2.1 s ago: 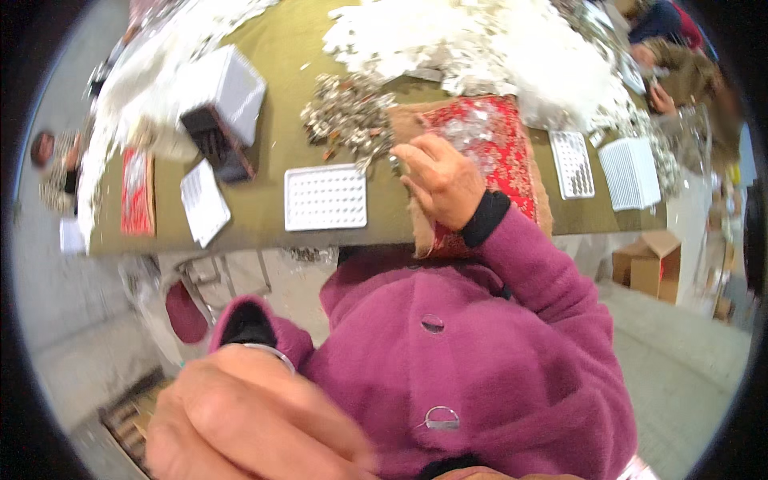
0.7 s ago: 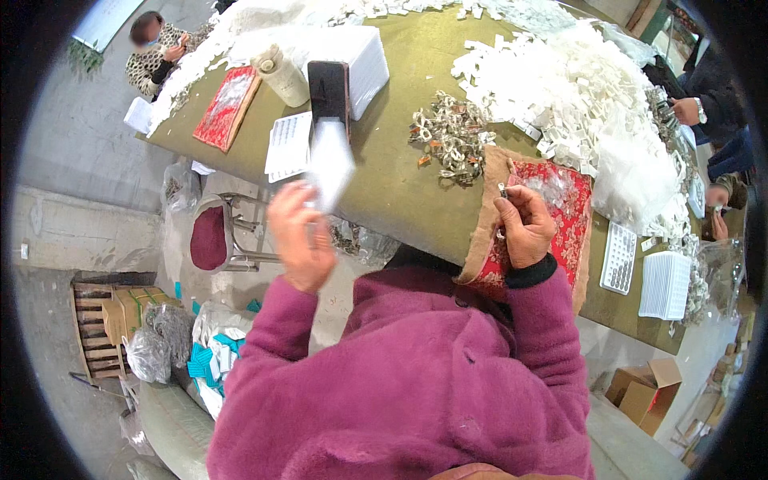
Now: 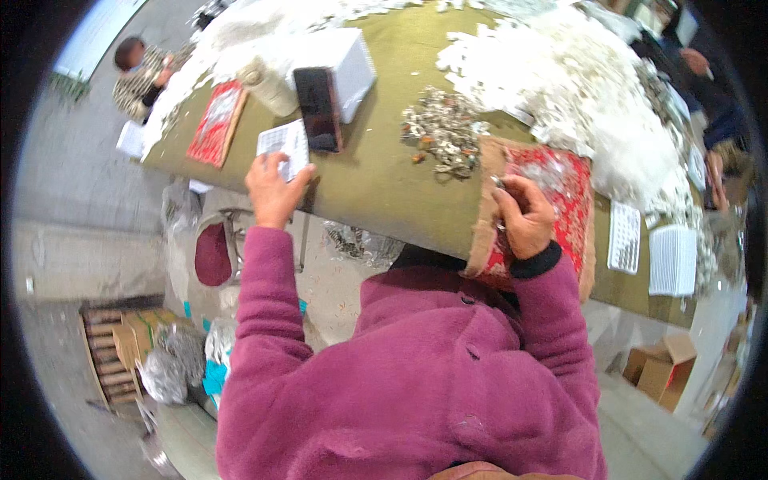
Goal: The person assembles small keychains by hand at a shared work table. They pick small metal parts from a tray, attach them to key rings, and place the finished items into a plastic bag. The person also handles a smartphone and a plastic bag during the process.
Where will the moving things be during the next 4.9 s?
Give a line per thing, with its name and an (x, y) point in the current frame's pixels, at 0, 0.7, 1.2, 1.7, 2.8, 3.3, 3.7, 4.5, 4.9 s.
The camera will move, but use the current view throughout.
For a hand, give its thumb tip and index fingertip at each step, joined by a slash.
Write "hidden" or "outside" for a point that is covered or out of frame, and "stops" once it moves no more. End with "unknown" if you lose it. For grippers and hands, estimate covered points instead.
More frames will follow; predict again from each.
black smartphone: (318, 109) (318, 109) (318, 109) (318, 109) (318, 109) (318, 109) (317, 105) (273, 148) (278, 143)
small metal keychain with cord: (497, 186) (500, 187) (485, 176) (467, 204) (483, 214) (499, 194) (513, 181) (515, 173) hidden
left hand: (302, 169)/(282, 160) (298, 153)/(280, 142) (282, 142)/(269, 128) (451, 221)/(457, 195) (474, 219)/(474, 208) (423, 188)/(415, 162) (351, 138)/(297, 110) (282, 163)/(242, 149) (292, 157)/(256, 146)
right hand: (493, 194)/(499, 184) (497, 195)/(502, 186) (484, 189)/(492, 179) (480, 209)/(482, 194) (489, 220)/(490, 213) (503, 197)/(505, 194) (502, 188)/(512, 159) (516, 184)/(515, 171) (510, 181)/(507, 166)

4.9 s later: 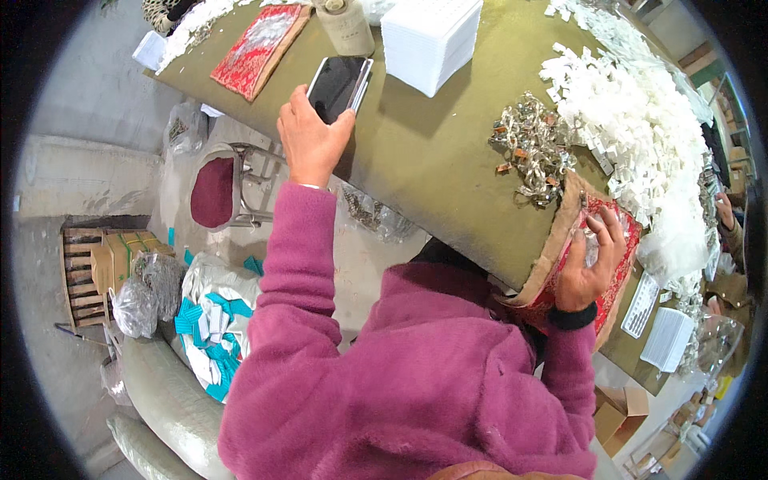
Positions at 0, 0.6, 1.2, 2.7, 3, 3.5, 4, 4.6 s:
black smartphone: (335, 91) (332, 100) (328, 104) stops
left hand: (347, 112)/(305, 87) (336, 125)/(308, 95) (340, 132)/(311, 112) outside outside outside outside (476, 79)/(477, 71)
right hand: (584, 231)/(588, 217) (347, 191)/(347, 153) unknown

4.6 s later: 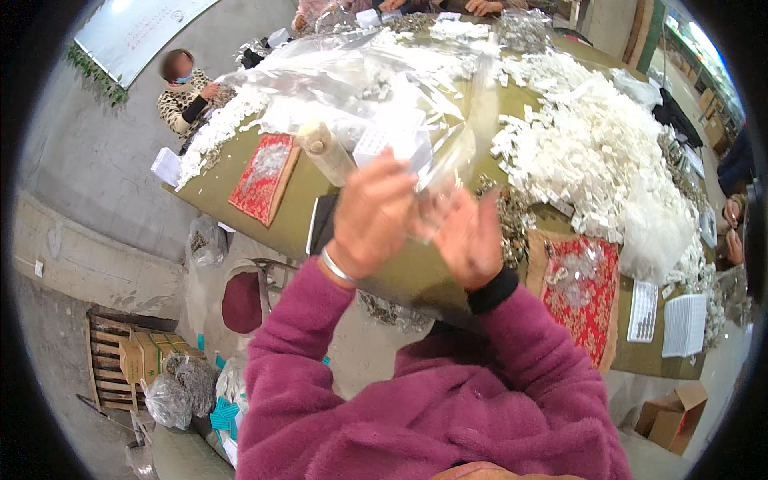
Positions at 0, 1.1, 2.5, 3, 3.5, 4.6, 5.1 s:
clear plastic bag: (402, 120) (429, 248) (455, 300) (452, 310) (461, 303) (455, 348) (466, 337)
left hand: (416, 198)/(413, 194) (329, 207)/(338, 212) (476, 279)/(472, 263) (457, 283)/(449, 285) (407, 266)/(404, 266) (416, 298)/(418, 323) (461, 464)/(495, 395)
right hand: (497, 188)/(430, 172) (544, 213)/(573, 182) (480, 260)/(471, 260) (476, 274)/(464, 269) (523, 253)/(511, 248) (509, 292)/(511, 304) (531, 260)/(515, 290)

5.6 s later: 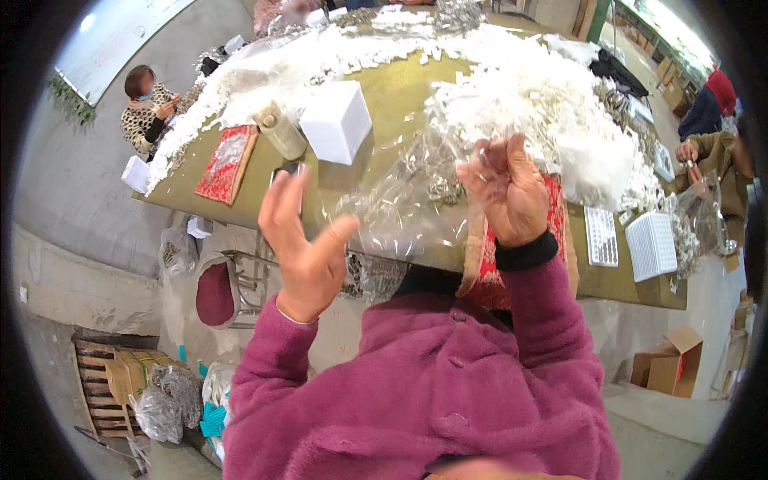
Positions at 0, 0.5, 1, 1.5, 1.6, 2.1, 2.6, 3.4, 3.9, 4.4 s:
clear plastic bag: (408, 202) (376, 220) (395, 223) (376, 245) (383, 222) (457, 94) (469, 105) (448, 83) stops
left hand: (350, 225)/(349, 212) (327, 253)/(310, 225) (318, 269)/(293, 267) (289, 195)/(300, 187) (295, 147)/(307, 128) (439, 79)/(449, 68) (460, 128)/(471, 92) (484, 114)/(482, 107) (362, 116)/(345, 81) (354, 107)/(339, 83)
right hand: (520, 139)/(493, 147) (439, 237)/(418, 240) (489, 180)/(472, 191) (448, 189)/(423, 212) (438, 193)/(427, 200) (488, 49)/(458, 63) (492, 67)/(489, 84) (489, 110)/(488, 103) (498, 85)/(495, 86) (477, 84)/(471, 71)

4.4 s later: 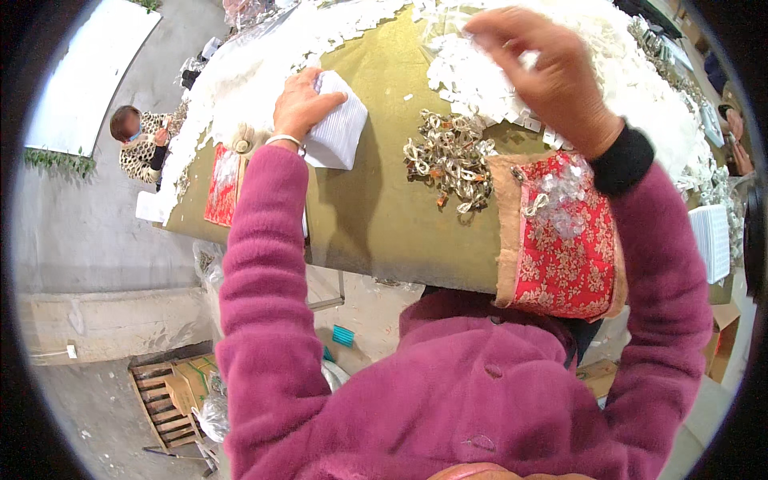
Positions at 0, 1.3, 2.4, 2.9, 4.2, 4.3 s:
small stack of white plastic trays: (330, 106) (325, 101) (326, 103) (320, 105) (429, 254) (433, 253)
left hand: (340, 95)/(316, 70) (340, 94)/(319, 73) (341, 95)/(318, 72) (301, 81)/(301, 80) (432, 276)/(425, 272) (440, 279)/(437, 274)
right hand: (489, 48)/(475, 30) (352, 91)/(335, 79) (352, 87)/(344, 90) (328, 74)/(341, 90) (489, 267)/(469, 243) (495, 271)/(477, 246)

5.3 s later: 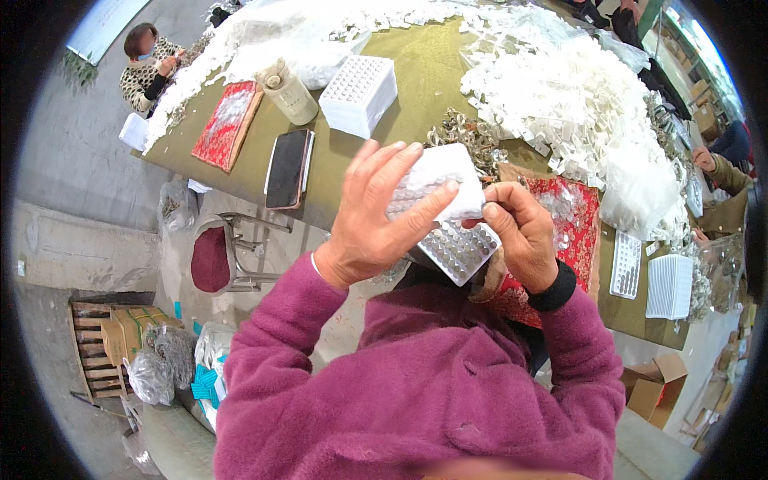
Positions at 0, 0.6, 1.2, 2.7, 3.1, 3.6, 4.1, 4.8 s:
small metal keychain with cord: hidden (538, 209) (538, 209) (538, 213) (582, 221) (545, 186) (555, 196) (544, 248)
small stack of white plastic trays: (434, 184) (361, 81) stops
white tray of button batteries: (458, 246) (458, 246) (458, 246) (491, 221) (485, 227) (485, 227) (485, 227) (485, 194)
left hand: (422, 217)/(446, 186) (377, 83)/(356, 63) (378, 136)/(355, 101) (485, 250)/(481, 193) (467, 218)/(485, 161) (453, 160)/(485, 139) (459, 278)/(487, 206) (491, 249)/(487, 201)
right hand: (487, 209)/(479, 204) (475, 444)/(495, 408) (508, 444)/(520, 415) (536, 218)/(541, 205) (577, 228)/(582, 218) (547, 189)/(549, 181) (559, 212)/(560, 199) (545, 254)/(549, 245)

